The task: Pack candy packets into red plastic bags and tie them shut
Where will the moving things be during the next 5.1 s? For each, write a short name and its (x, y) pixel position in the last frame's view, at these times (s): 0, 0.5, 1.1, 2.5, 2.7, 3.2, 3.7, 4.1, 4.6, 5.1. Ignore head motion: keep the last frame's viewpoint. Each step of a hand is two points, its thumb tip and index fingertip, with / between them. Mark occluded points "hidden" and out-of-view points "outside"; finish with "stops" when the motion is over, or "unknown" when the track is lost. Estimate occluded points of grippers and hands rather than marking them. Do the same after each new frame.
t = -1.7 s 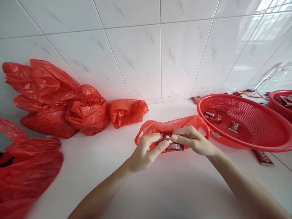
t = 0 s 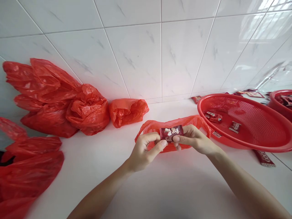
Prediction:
dark red candy packet: (172, 134) (172, 134) (171, 137) (173, 142) (173, 142) (175, 140) (174, 142) (173, 142) stops
left hand: (166, 140)/(160, 153) (162, 136)/(166, 149) (164, 137)/(161, 151) (164, 141)/(155, 153) (164, 142)/(157, 153) (161, 142)/(165, 148) (154, 132)/(152, 144) (174, 154)/(170, 144) (169, 148)/(169, 140) (169, 147)/(169, 140)
right hand: (174, 139)/(177, 147) (174, 139)/(178, 148) (173, 142)/(177, 151) (176, 146)/(178, 153) (177, 146)/(179, 152) (179, 145)/(181, 151) (179, 147)/(184, 155) (177, 149)/(181, 155) (174, 137)/(178, 150) (173, 137)/(178, 151)

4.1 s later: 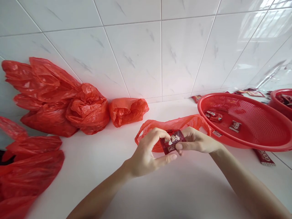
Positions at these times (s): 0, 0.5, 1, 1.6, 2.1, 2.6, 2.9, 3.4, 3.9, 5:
dark red candy packet: (173, 141) (171, 141) (171, 141) (171, 136) (171, 141) (170, 129) (169, 130) (170, 132) (172, 139) (166, 138)
left hand: (174, 154)/(170, 143) (169, 147)/(169, 140) (169, 146)/(169, 139) (170, 141)/(169, 141) (169, 137)/(172, 143) (170, 139)/(169, 133) (170, 138)/(170, 145) (170, 140)/(167, 150) (171, 147)/(165, 157) (147, 136)/(148, 121)
right hand: (177, 148)/(181, 154) (174, 136)/(178, 149) (173, 136)/(178, 150) (176, 129)/(177, 143) (175, 131)/(179, 140) (176, 127)/(181, 135) (175, 129)/(182, 137) (173, 140)/(177, 145) (176, 148)/(181, 150) (200, 126)/(198, 110)

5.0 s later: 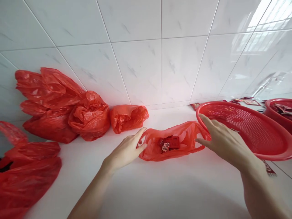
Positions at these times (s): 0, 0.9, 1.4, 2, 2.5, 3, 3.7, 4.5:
red plastic bag with candy: (172, 142) (175, 162) (193, 157) (191, 154) (178, 131) (176, 152) (175, 154) (175, 135)
left hand: (147, 143)/(148, 128) (139, 140)/(139, 125) (198, 126)/(201, 114) (197, 107)/(188, 98) (150, 125)/(152, 118) (147, 124)/(145, 125) (155, 140)/(151, 125) (143, 120)/(143, 122)
right hand: (199, 134)/(197, 118) (219, 136)/(212, 116) (208, 149)/(210, 112) (194, 127)/(186, 121) (206, 111)/(201, 119) (193, 117)/(194, 123) (190, 120)/(190, 123) (199, 117)/(199, 121)

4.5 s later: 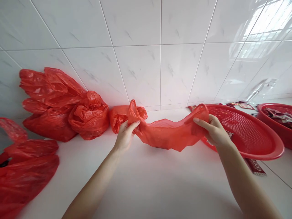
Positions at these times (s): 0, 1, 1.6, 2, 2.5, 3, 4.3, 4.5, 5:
red plastic bag with candy: (171, 134) (169, 142) (170, 145) (176, 146) (179, 154) (175, 151) (168, 142) (166, 141) (162, 132)
left hand: (141, 119)/(141, 121) (153, 118)/(150, 123) (164, 118)/(164, 124) (158, 119)/(158, 119) (184, 128)/(187, 127) (174, 122)/(172, 121) (166, 121)/(164, 121) (157, 123)/(155, 121) (151, 113)/(148, 113)
right hand: (193, 118)/(194, 122) (186, 118)/(188, 119) (191, 117)/(188, 122) (189, 115)/(188, 122) (180, 129)/(184, 134) (175, 136)/(175, 137) (187, 127)/(191, 133) (191, 129)/(195, 135) (192, 123)/(194, 130)

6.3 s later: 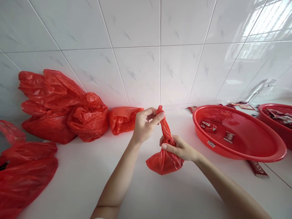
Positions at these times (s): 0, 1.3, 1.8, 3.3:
red plastic bag with candy: (165, 158) (165, 140) (167, 152) (163, 159)
left hand: (166, 113)/(161, 120) (156, 116)/(150, 115) (172, 128)/(172, 125) (162, 119)/(164, 121)
right hand: (162, 145)/(163, 147) (177, 133)/(169, 137) (168, 133)/(172, 145) (158, 150)/(163, 154)

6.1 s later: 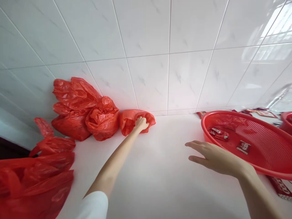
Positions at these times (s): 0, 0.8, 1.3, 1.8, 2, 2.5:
empty red plastic bag: (141, 123) (167, 119) (176, 134) (183, 131) (182, 140) (182, 129)
left hand: (150, 120)/(147, 120) (161, 111)/(158, 117) (172, 127)/(171, 129) (165, 122)/(164, 120) (178, 131)/(183, 134) (169, 132)/(169, 130)
right hand: (189, 156)/(185, 145) (181, 146)/(171, 138) (198, 127)/(194, 119) (210, 123)/(205, 113) (205, 126)/(196, 116) (213, 128)/(200, 115)

